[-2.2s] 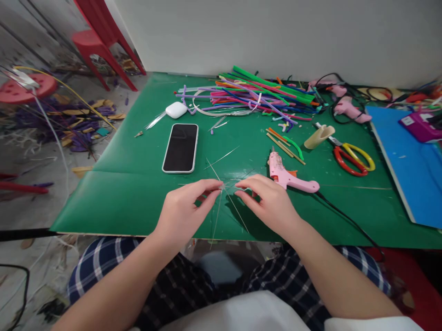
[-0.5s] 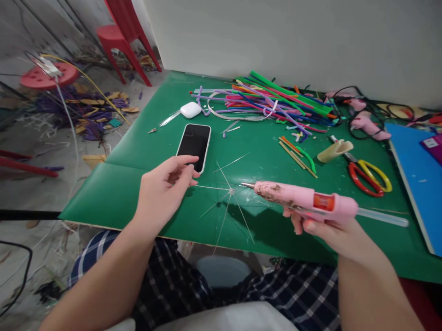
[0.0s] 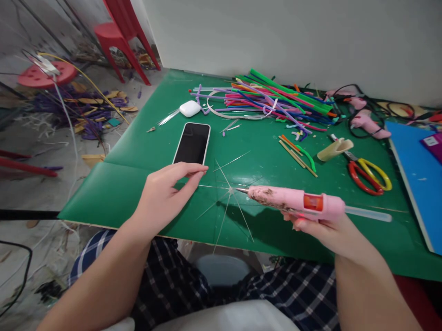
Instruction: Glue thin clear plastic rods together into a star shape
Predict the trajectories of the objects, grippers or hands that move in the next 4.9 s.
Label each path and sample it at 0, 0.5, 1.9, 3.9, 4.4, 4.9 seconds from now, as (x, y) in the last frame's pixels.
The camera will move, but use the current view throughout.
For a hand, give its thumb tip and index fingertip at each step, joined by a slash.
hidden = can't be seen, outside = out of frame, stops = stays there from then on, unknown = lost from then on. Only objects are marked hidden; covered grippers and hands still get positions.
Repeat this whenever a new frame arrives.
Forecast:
pink hot glue gun: (300, 203) (298, 203) (295, 201) (370, 220) (349, 186) (340, 183)
left hand: (201, 174)/(208, 171) (201, 175)/(208, 173) (220, 197)/(222, 199) (232, 211)/(235, 164) unknown
right hand: (286, 218)/(269, 207) (285, 215)/(269, 208) (283, 216)/(281, 220) (364, 243)/(293, 203) (326, 194)/(312, 192) (318, 195)/(306, 192)

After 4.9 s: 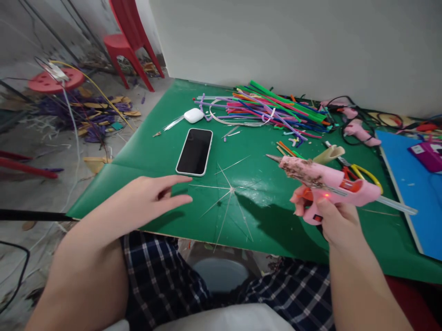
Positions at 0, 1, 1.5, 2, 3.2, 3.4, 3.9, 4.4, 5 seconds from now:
pink hot glue gun: (328, 184) (352, 198) (350, 202) (364, 208) (386, 215) (389, 212) (363, 202) (353, 200) (350, 201)
star of thin clear plastic rods: (231, 189) (231, 189) (231, 189) (235, 193) (244, 202) (256, 213) (256, 213) (256, 213) (254, 208)
left hand: (188, 195)/(191, 180) (256, 148)/(258, 155) (270, 158)/(275, 173) (245, 205)/(234, 193) (256, 198)/(245, 178) (255, 174)/(240, 199) unknown
right hand: (309, 194)/(299, 192) (328, 208)/(307, 193) (325, 213)/(304, 197) (341, 219)/(310, 199) (351, 225)/(316, 207) (361, 219)/(330, 214) (337, 208)/(317, 199) (329, 210)/(311, 197) (329, 211)/(311, 207)

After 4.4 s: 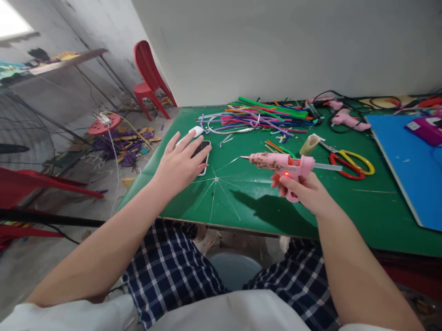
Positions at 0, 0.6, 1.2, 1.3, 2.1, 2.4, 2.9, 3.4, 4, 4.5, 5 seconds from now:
pink hot glue gun: (285, 166) (283, 168) (279, 169) (279, 169) (276, 176) stops
star of thin clear plastic rods: (216, 179) (215, 177) (211, 175) (210, 174) (216, 172) (225, 170) (221, 172) (222, 170) (223, 173) (227, 171) (226, 171)
left hand: (207, 164)/(213, 149) (219, 154)/(223, 162) (218, 147)/(226, 162) (224, 154)/(226, 164) (233, 160)/(236, 162) (238, 158)/(243, 160) (232, 157)/(239, 159) (231, 153)/(241, 157) (230, 153)/(241, 157) (235, 152)/(245, 157) (231, 150)/(243, 156)
right hand: (276, 178)/(271, 174) (275, 178)/(272, 181) (271, 180)/(270, 181) (270, 180)/(268, 182) (278, 184)/(287, 175) (252, 178)/(256, 171) (215, 183)/(221, 168) (216, 177)/(221, 169) (214, 183)/(219, 168) (221, 180)/(226, 168) (220, 175)/(223, 171)

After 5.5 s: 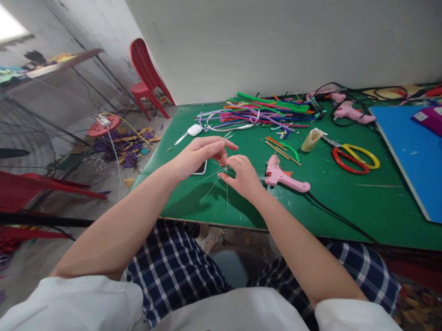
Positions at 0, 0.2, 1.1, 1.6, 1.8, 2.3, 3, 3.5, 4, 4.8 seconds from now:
left hand: (224, 143)/(238, 150) (216, 131)/(234, 141) (188, 164)/(210, 166) (201, 194)/(219, 187) (206, 201)/(223, 199) (210, 205)/(215, 196) (207, 201)/(212, 196) (207, 200)/(219, 191) (208, 197)/(220, 191) (209, 199)/(221, 195)
right hand: (219, 175)/(221, 169) (219, 175)/(220, 169) (208, 196)/(208, 179) (218, 193)/(210, 186) (215, 197)/(205, 198) (233, 191)/(233, 193) (229, 212)/(220, 209) (234, 199)/(234, 198) (230, 208)/(230, 210) (246, 199)/(245, 205)

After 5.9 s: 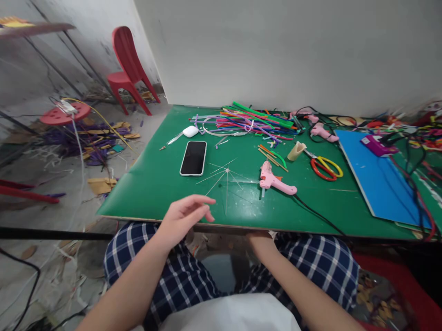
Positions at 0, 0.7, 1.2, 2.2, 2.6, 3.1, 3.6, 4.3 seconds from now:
pink hot glue gun: (271, 179) (267, 175) (281, 166) (241, 189) (241, 191) (242, 190) stops
left hand: (209, 206)/(215, 202) (210, 162)/(212, 161) (214, 168)/(215, 169) (219, 178)/(219, 182) (220, 178)/(220, 182) (220, 178)/(220, 182) (223, 175)/(223, 177) (225, 172)/(226, 175)
right hand: (239, 236)/(238, 230) (271, 185)/(269, 177) (267, 185)/(274, 171) (252, 194)/(245, 188) (253, 196)/(245, 190) (252, 196)/(246, 190) (255, 196)/(248, 189) (251, 194)/(247, 188)

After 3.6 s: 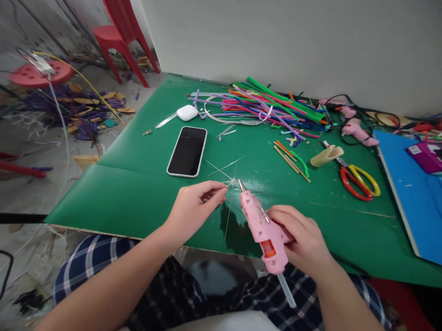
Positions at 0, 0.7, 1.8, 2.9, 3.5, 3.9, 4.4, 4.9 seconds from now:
pink hot glue gun: (265, 232) (261, 223) (263, 224) (258, 224) (258, 225) (258, 224) (258, 225) (262, 225)

